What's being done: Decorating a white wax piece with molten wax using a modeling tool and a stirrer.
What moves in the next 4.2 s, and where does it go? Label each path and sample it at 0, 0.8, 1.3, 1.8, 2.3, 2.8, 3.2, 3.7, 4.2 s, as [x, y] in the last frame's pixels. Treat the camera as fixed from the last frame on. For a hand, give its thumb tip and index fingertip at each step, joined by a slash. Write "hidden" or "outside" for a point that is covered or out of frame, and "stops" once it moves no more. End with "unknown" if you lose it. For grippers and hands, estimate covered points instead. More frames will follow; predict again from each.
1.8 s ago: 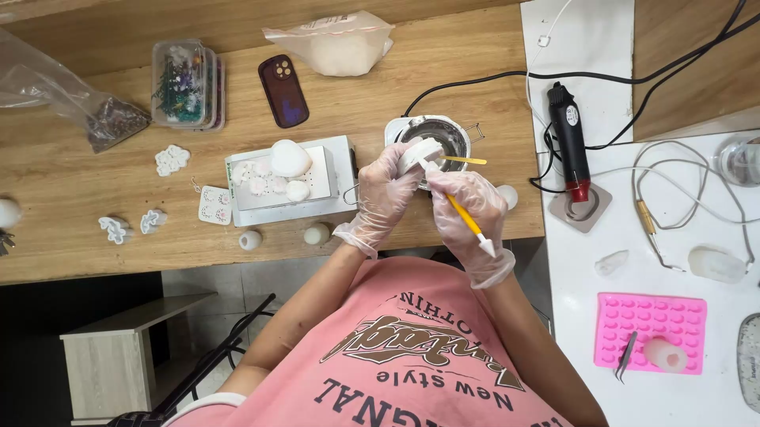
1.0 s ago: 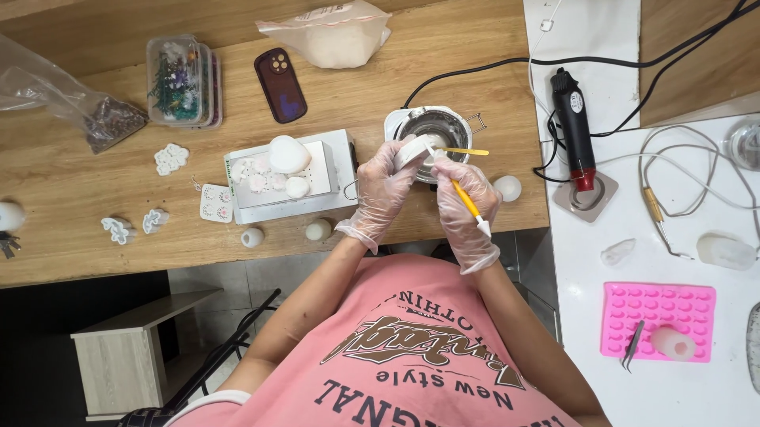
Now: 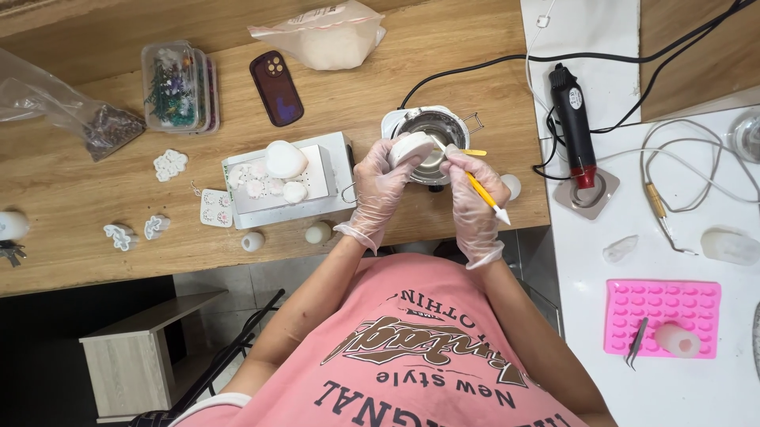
yellow modeling tool with white tips: [476, 187] [496, 181] [496, 172] [491, 171] [495, 170] [503, 172] [497, 169] [477, 182] [474, 174]
white petal mold base half: [408, 146] [400, 153] [408, 154] [409, 160] [412, 167] [411, 171] [416, 173] [409, 164] [408, 167]
white petal mold top half: [414, 153] [412, 153] [419, 156] [420, 162] [421, 171] [420, 175] [424, 178] [413, 160] [411, 163]
left hand: [420, 157]/[409, 141] [400, 150]/[410, 140] [406, 152]/[416, 144] [408, 157]/[419, 146] [408, 170]/[427, 153] [412, 174]/[429, 162] [423, 182]/[432, 166] [414, 160]/[415, 152] [414, 162]/[415, 157]
right hand: [455, 167]/[451, 156] [471, 172]/[468, 160] [473, 166]/[474, 159] [472, 161]/[471, 154] [475, 165]/[471, 159] [483, 167]/[480, 164] [485, 165]/[482, 162] [456, 172]/[454, 167] [460, 158]/[461, 154]

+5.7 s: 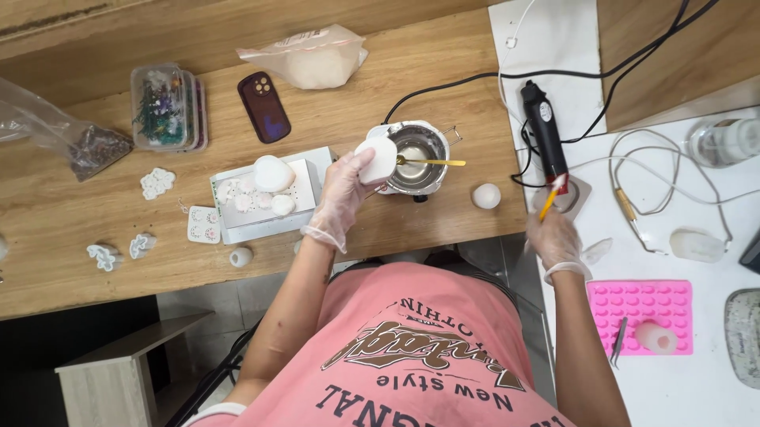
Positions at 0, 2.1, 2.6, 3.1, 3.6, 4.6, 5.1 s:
yellow modeling tool with white tips: [549, 204] [485, 203] stops
white petal mold base half: [375, 165] [379, 193] [387, 237] [378, 225] [390, 215] stops
white petal mold top half: [376, 159] [377, 186] [386, 230] [385, 217] [459, 182] [460, 187] [461, 192]
left hand: [369, 149]/[377, 148] [335, 183]/[370, 165] [344, 231]/[373, 211] [346, 220]/[369, 197] [349, 223]/[372, 203] [352, 220]/[386, 199] [350, 222]/[383, 199]

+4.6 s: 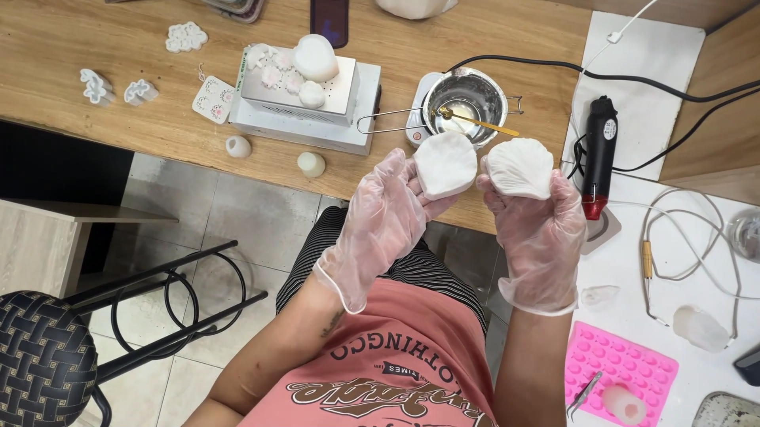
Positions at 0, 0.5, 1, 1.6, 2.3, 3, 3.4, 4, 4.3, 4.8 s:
gold stirring spoon: [479, 122] [479, 122] [479, 122] [479, 122] [479, 122] [515, 95] [510, 80] [521, 81] [499, 104] [506, 91]
white petal mold base half: [445, 165] [443, 164] [446, 167] [444, 161] [437, 126] [429, 121] [443, 118] stops
white petal mold top half: [520, 168] [523, 170] [520, 170] [483, 194] [459, 209] stops
left hand: [394, 151]/[437, 147] [392, 150]/[436, 144] [396, 152]/[439, 146] [397, 148]/[439, 143] [413, 124]/[433, 114] [410, 117]/[426, 110] [426, 115]/[440, 107] [429, 116]/[437, 113] stops
right hand: [562, 174]/[532, 149] [562, 177]/[537, 150] [545, 180]/[530, 155] [464, 197]/[470, 183] [498, 155]/[514, 145] [541, 160]/[539, 153] [533, 164]/[535, 154] [530, 156]/[531, 146] [510, 152]/[508, 149] [522, 166]/[522, 159]

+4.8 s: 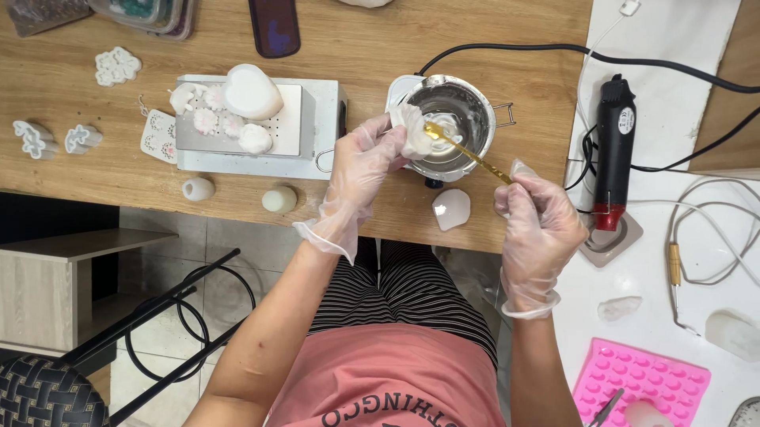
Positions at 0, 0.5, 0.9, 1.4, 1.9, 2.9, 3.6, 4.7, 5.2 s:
gold stirring spoon: [470, 154] [487, 147] [498, 146] [489, 160] [493, 165] [498, 143] [484, 156] [480, 140] [469, 151]
white petal mold base half: [411, 130] [416, 132] [410, 124] [431, 120] [428, 119] [420, 133] [437, 138] [413, 129] [419, 123]
left hand: [402, 127]/[409, 115] [404, 137]/[413, 116] [392, 123]/[405, 109] [410, 121]/[421, 109] [413, 119]/[423, 107] [392, 121]/[413, 124] [406, 120]/[429, 126] [390, 125]/[407, 117] [393, 120]/[411, 109]
right hand: [517, 186]/[517, 176] [511, 160]/[510, 153] [543, 173]/[542, 163] [534, 202]/[539, 191] [527, 206]/[533, 202] [538, 164]/[536, 157] [523, 193]/[527, 182] [502, 152]/[522, 126] [442, 214]/[484, 186]

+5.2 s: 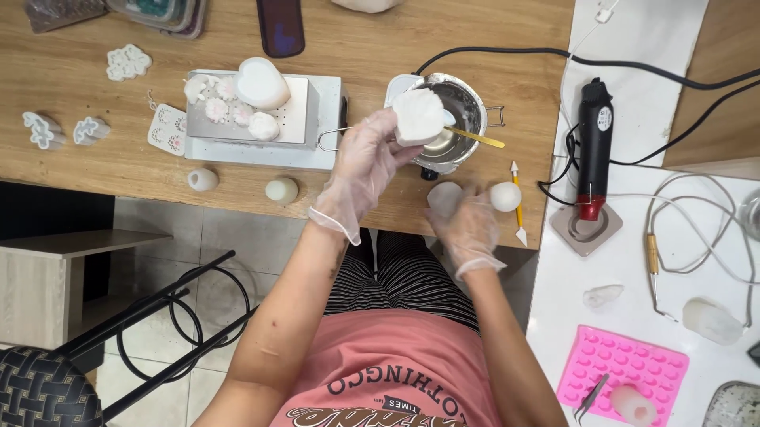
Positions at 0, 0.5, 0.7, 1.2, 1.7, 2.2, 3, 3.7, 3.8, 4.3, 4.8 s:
white petal mold base half: [418, 117] [417, 114] [412, 119] [403, 166] [410, 159] [435, 170] [445, 183] [443, 184] [440, 180] [438, 170] [432, 168]
white petal mold top half: [444, 199] [468, 209] [500, 199] [494, 254] [377, 197] [407, 193] [423, 207] [427, 207] [425, 204] [424, 188] [419, 185]
left hand: [394, 114]/[410, 105] [374, 105]/[406, 93] [376, 103]/[411, 88] [361, 159]/[404, 130] [384, 166]/[423, 137] [434, 174]/[439, 141] [446, 194]/[451, 152] [441, 184]/[448, 146] [437, 180]/[443, 141] [431, 173]/[431, 128] [427, 171]/[429, 133]
right hand: [438, 209]/[477, 182] [468, 202]/[468, 194] [523, 193]/[508, 174] [511, 225]/[540, 185] [404, 192]/[429, 146] [457, 171]/[449, 136] [447, 179]/[435, 135] [462, 167]/[431, 140] [461, 168]/[430, 140] [456, 162]/[440, 140] [436, 172]/[426, 154]

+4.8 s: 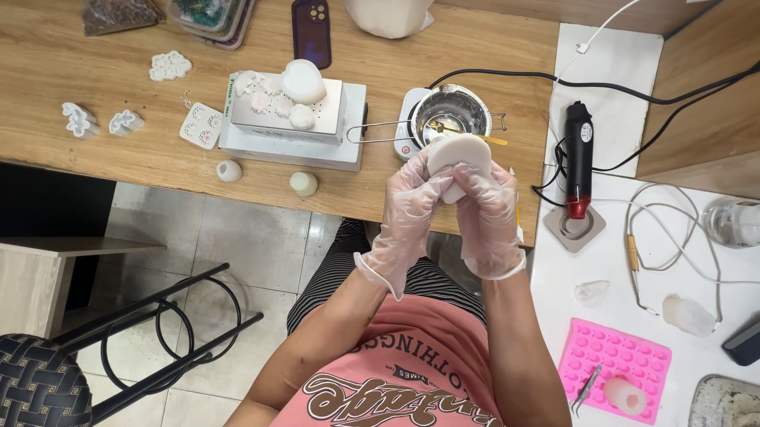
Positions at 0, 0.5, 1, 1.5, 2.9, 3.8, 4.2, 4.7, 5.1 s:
white petal mold base half: [456, 168] [467, 177] [449, 158] [451, 164] [433, 171] [431, 175] [452, 175] [450, 186] [462, 189]
white petal mold top half: [458, 164] [470, 172] [450, 153] [453, 160] [442, 169] [495, 195] [455, 215] [465, 208] hidden
left hand: [450, 172]/[451, 145] [463, 178]/[465, 150] [441, 161]/[445, 141] [442, 165]/[446, 145] [395, 155]/[420, 141] [388, 160]/[426, 159] [429, 170]/[447, 160] [452, 185]/[456, 170] [457, 184]/[466, 171]
right hand: [463, 166]/[452, 156] [469, 159]/[459, 152] [445, 180]/[441, 159] [466, 165]/[448, 155] [424, 214]/[454, 131] [531, 185]/[495, 180] [473, 194]/[457, 212] [476, 204]/[483, 201] [518, 212]/[520, 213]

